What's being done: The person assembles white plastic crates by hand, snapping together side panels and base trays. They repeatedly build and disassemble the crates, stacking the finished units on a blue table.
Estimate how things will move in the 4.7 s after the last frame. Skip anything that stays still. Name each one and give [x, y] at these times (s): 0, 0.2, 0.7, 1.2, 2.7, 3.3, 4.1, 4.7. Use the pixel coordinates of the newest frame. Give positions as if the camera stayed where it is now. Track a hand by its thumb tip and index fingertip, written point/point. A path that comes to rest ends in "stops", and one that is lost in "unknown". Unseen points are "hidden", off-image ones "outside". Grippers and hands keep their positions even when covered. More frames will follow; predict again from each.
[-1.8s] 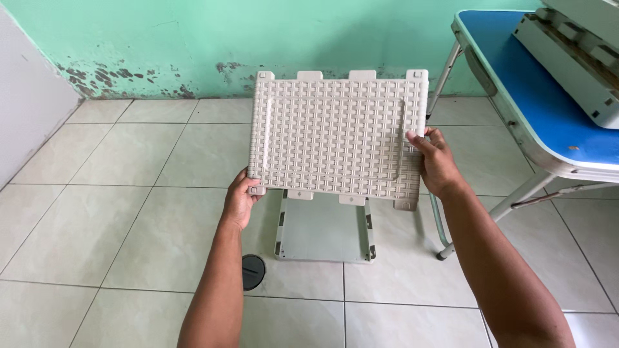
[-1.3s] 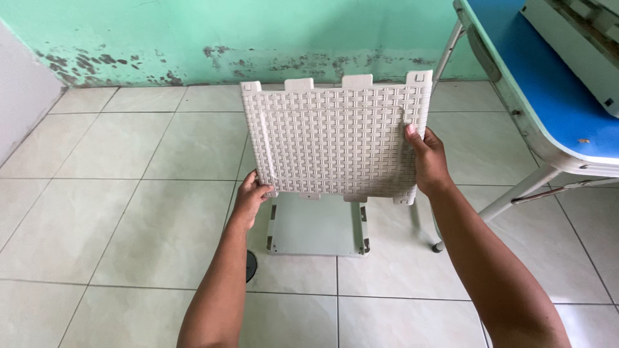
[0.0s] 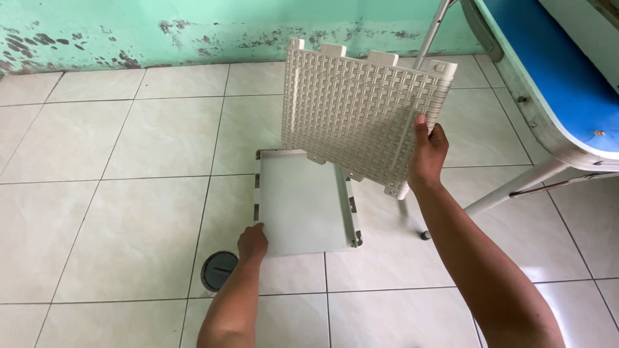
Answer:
white woven side panel with tabs: [360, 116] [358, 116] [350, 126] [339, 136] [298, 204] [298, 205] [297, 210] [295, 212]
white plastic base tray: [305, 203] [302, 197] [283, 194] [308, 202] [317, 173] stops
left hand: [258, 232]/[261, 225] [263, 230]/[262, 220] [272, 232]/[267, 229] [338, 230]/[335, 231] [239, 173]/[236, 171] [240, 173]/[234, 172] [264, 162]/[229, 148] [263, 163]/[230, 149]
right hand: [421, 116]/[413, 131] [417, 117]/[409, 130] [409, 119]/[400, 130] [394, 126]/[390, 137] [354, 219]/[355, 211] [353, 221]/[356, 212] [337, 197]/[342, 181] [334, 195]/[340, 185]

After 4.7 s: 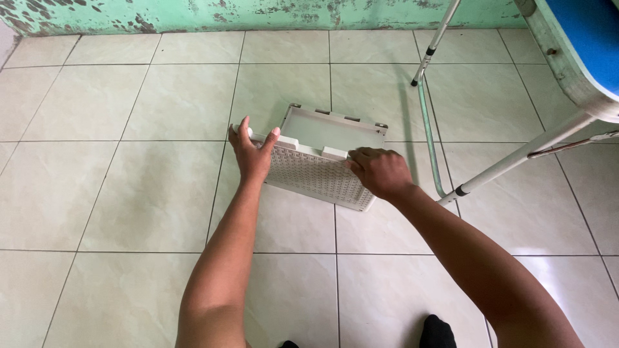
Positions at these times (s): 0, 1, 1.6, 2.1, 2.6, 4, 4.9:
white woven side panel with tabs: [308, 174] [312, 179] [278, 166] [256, 152] [255, 135] stops
white plastic base tray: [329, 135] [337, 143] [325, 170] [322, 177] [348, 191] stops
left hand: [277, 129]/[244, 114] [317, 146]/[267, 137] [288, 158]/[267, 133] [254, 151]/[256, 119] [373, 133]/[374, 95] outside outside
right hand: [346, 162]/[352, 153] [347, 165]/[345, 155] [357, 165]/[363, 145] [366, 158]/[374, 128] [465, 86]/[498, 50] outside outside

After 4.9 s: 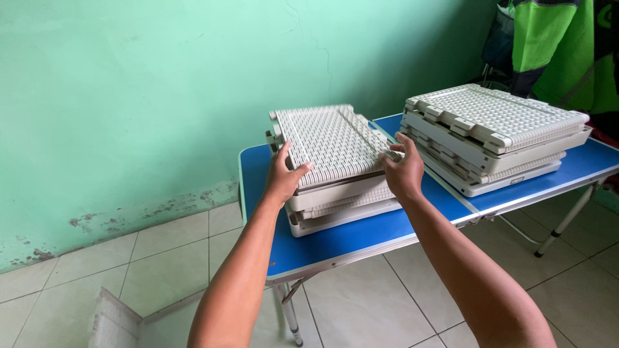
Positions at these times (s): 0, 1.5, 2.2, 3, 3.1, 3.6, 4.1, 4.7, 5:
white woven side panel with tabs: [114, 324] [114, 324] [114, 324] [114, 324] [114, 324] [114, 324] [114, 324] outside outside
white plastic base tray: [172, 327] [172, 327] [172, 327] [172, 327] [172, 327] [172, 327] [172, 327] outside outside
white woven side panel with tabs: [329, 143] [131, 259] [148, 260] [167, 260] [166, 260] [167, 262] [168, 286] [230, 287] [224, 295]
left hand: [312, 164]/[288, 140] [114, 324]/[42, 305] [124, 337]/[72, 320] [141, 332]/[93, 320] [140, 333]/[92, 321] [140, 331]/[110, 309] [164, 318]/[152, 297] outside/[90, 343] outside
right hand: [380, 156]/[399, 134] [222, 282]/[236, 260] [220, 298]/[234, 269] [230, 297]/[244, 268] [230, 297]/[243, 269] [225, 304]/[242, 271] [219, 332]/[231, 286] [255, 306]/[256, 288] [249, 310]/[250, 291]

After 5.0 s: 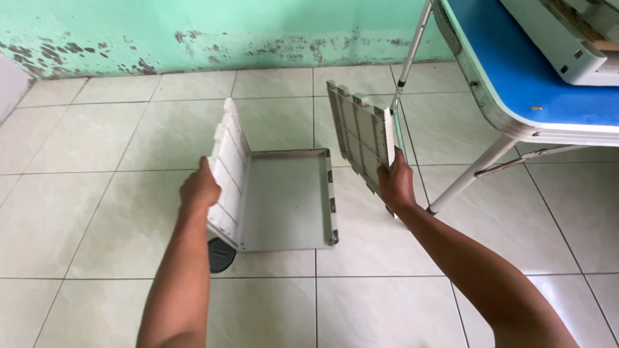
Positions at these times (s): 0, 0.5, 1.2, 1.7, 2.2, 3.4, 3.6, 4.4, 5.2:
white woven side panel with tabs: [362, 140] [344, 136] [330, 142] [341, 153] [335, 154] [337, 165] [338, 166] [336, 170] [334, 150]
left hand: [210, 185]/[201, 158] [309, 147]/[299, 124] [360, 160]/[344, 116] [356, 183]/[351, 160] [350, 202]/[336, 174] [298, 189]/[295, 175] [287, 216]/[290, 192] [289, 228]/[294, 215] [320, 166]/[317, 150]
right hand: [383, 166]/[387, 147] [363, 163]/[369, 145] [337, 179]/[349, 157] [334, 215]/[346, 179] [346, 131]/[350, 111] [331, 144]/[341, 116] [332, 140]/[342, 113] [331, 143]/[339, 116] [339, 166]/[348, 135]

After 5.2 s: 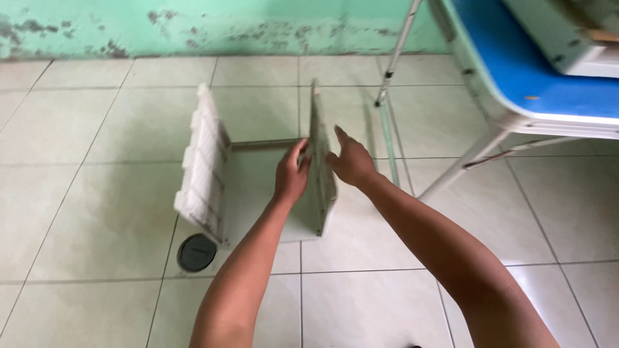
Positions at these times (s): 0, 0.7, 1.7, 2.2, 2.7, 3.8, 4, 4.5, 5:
white woven door panel with handle: hidden outside outside outside outside [285, 92] [276, 119] [278, 179] [281, 208]
left hand: [308, 157]/[305, 139] outside outside outside outside [243, 119]/[236, 101] [240, 132]/[233, 115] [226, 158]/[201, 122] [226, 176]/[214, 167]
right hand: [328, 156]/[338, 124] outside outside outside outside [335, 115]/[341, 101] [324, 138]/[329, 122] [322, 172]/[321, 158] [326, 183]/[322, 169]

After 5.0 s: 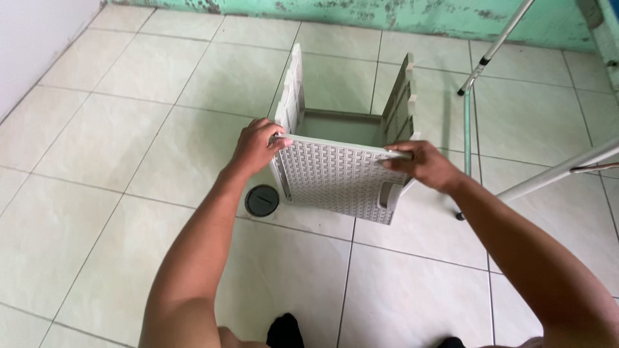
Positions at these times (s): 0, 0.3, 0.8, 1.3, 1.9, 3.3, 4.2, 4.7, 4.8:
left hand: [293, 143]/[283, 132] [294, 153]/[283, 144] [294, 160]/[284, 154] [292, 165]/[284, 159] [289, 163]/[285, 159] [285, 170]/[282, 166] [296, 156]/[291, 159] [293, 157]/[294, 147] [294, 156]/[295, 146]
right hand: [384, 166]/[381, 153] [386, 174]/[387, 164] [384, 177]/[382, 167] [381, 179]/[381, 170] [380, 180]/[381, 171] [378, 182]/[379, 173] [376, 183]/[378, 174] [374, 185]/[378, 174] [373, 187]/[377, 174]

